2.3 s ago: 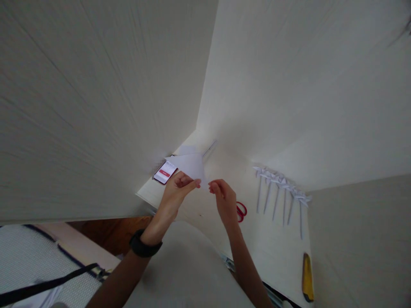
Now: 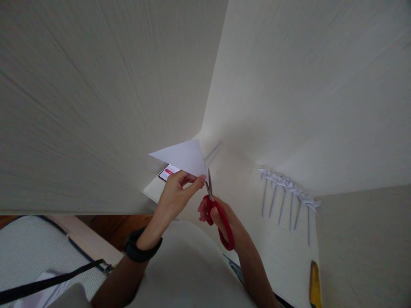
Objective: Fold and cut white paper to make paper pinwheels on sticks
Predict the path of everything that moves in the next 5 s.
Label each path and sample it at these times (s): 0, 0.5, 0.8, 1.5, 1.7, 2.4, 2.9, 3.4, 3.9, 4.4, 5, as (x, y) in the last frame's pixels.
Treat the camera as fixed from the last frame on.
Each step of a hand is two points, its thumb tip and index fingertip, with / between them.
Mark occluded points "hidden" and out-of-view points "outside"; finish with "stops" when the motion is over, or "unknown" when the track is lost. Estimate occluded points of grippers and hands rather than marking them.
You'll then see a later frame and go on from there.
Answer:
folded white paper triangle: (186, 157) (189, 158) (192, 157) (191, 160) stops
left hand: (205, 177)/(202, 186) (206, 180)/(202, 186) (208, 184)/(202, 187) (209, 184)/(202, 190) (209, 185)/(203, 190) (208, 185)/(203, 190) (208, 185)/(203, 190) (206, 183)/(202, 189) (209, 183)/(205, 187) (210, 183)/(205, 185) (208, 180)/(205, 186)
right hand: (211, 208)/(199, 214) (216, 204)/(200, 216) (215, 204)/(199, 216) (212, 205)/(198, 217) (212, 205)/(199, 218) (210, 204)/(200, 220) stops

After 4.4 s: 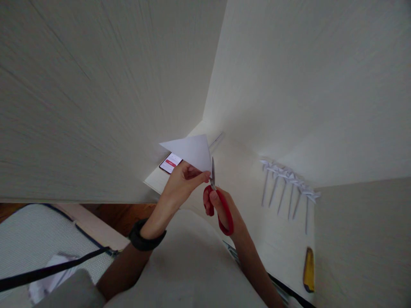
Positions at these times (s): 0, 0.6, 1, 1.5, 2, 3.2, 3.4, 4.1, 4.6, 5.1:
left hand: (212, 172)/(207, 174) (210, 170)/(207, 176) (210, 171)/(207, 181) (210, 171)/(206, 182) (209, 171)/(205, 181) (209, 172)/(206, 182) stops
right hand: (210, 189)/(205, 206) (211, 191)/(207, 208) (214, 190)/(205, 209) (219, 189)/(207, 213) (212, 191)/(206, 213) (218, 192)/(208, 210) stops

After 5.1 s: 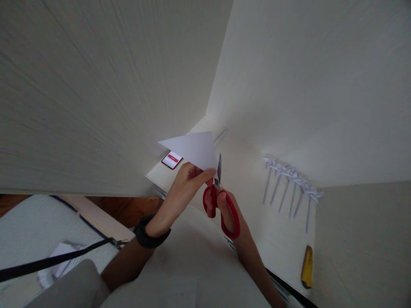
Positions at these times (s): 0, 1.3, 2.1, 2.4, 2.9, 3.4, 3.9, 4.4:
folded white paper triangle: (196, 148) (198, 152) (197, 153) (198, 152) (200, 156) stops
left hand: (216, 169)/(213, 181) (216, 167)/(213, 175) (216, 167)/(212, 173) (216, 167)/(212, 173) (217, 169)/(214, 173) (214, 167)/(210, 164) stops

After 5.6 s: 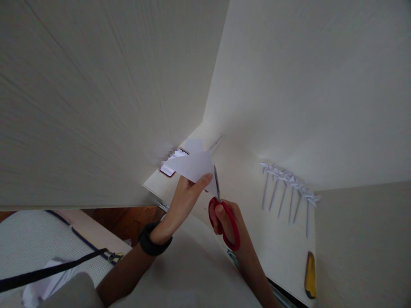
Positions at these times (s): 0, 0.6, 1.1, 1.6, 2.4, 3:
folded white paper triangle: (196, 167) (198, 167) (195, 170) (196, 171) (199, 173) (202, 173)
left hand: (210, 173)/(209, 173) (211, 172)/(209, 164) (207, 170)/(204, 167) (208, 171)/(205, 166) (211, 172)/(208, 168) (213, 175)/(215, 179)
right hand: (216, 202)/(215, 224) (212, 205)/(215, 222) (215, 211)/(215, 226) (221, 208)/(215, 228) (220, 204)/(215, 231) (218, 201)/(221, 200)

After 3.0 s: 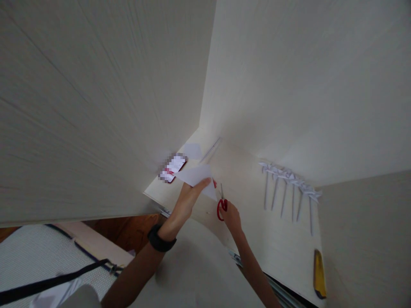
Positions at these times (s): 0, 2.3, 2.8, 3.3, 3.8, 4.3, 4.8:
folded white paper triangle: (199, 177) (209, 177) (214, 186) (214, 185) (218, 173) (207, 173) (228, 176)
left hand: (210, 178)/(212, 182) (214, 189)/(208, 172) (209, 187)/(212, 192) (205, 185)/(207, 191) (198, 175)/(198, 172) (204, 177)/(197, 194) (229, 185)/(222, 200)
right hand: (219, 204)/(222, 202) (224, 198)/(227, 194) (218, 175)/(214, 176) (216, 183)/(217, 182) (225, 176)/(226, 178) (217, 185)/(223, 175) (229, 188)/(225, 192)

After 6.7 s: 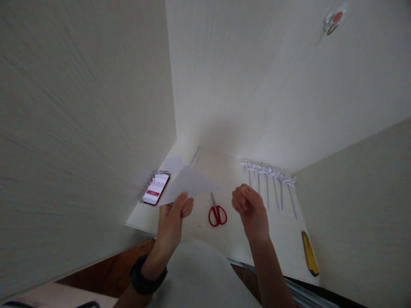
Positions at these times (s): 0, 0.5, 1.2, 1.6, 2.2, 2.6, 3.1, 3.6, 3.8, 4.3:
folded white paper triangle: (188, 184) (196, 191) (205, 193) (222, 190) (214, 192) (216, 194) (193, 184) (208, 191) (200, 195) (210, 192)
left hand: (190, 191)/(174, 210) (201, 201)/(196, 210) (188, 196)/(178, 212) (167, 188)/(161, 208) (201, 205)/(194, 216) (205, 206)/(201, 219) (186, 197)/(174, 216) (199, 203)/(192, 214) (205, 208)/(201, 216) (189, 202)/(179, 215)
right hand: (241, 189)/(245, 204) (208, 195)/(212, 223) (214, 201)/(223, 225) (230, 196)/(239, 222) (226, 201)/(227, 225) (207, 206)/(212, 229) (240, 193)/(247, 213) (213, 199)/(218, 225) (207, 203)/(211, 227) (217, 199)/(224, 225)

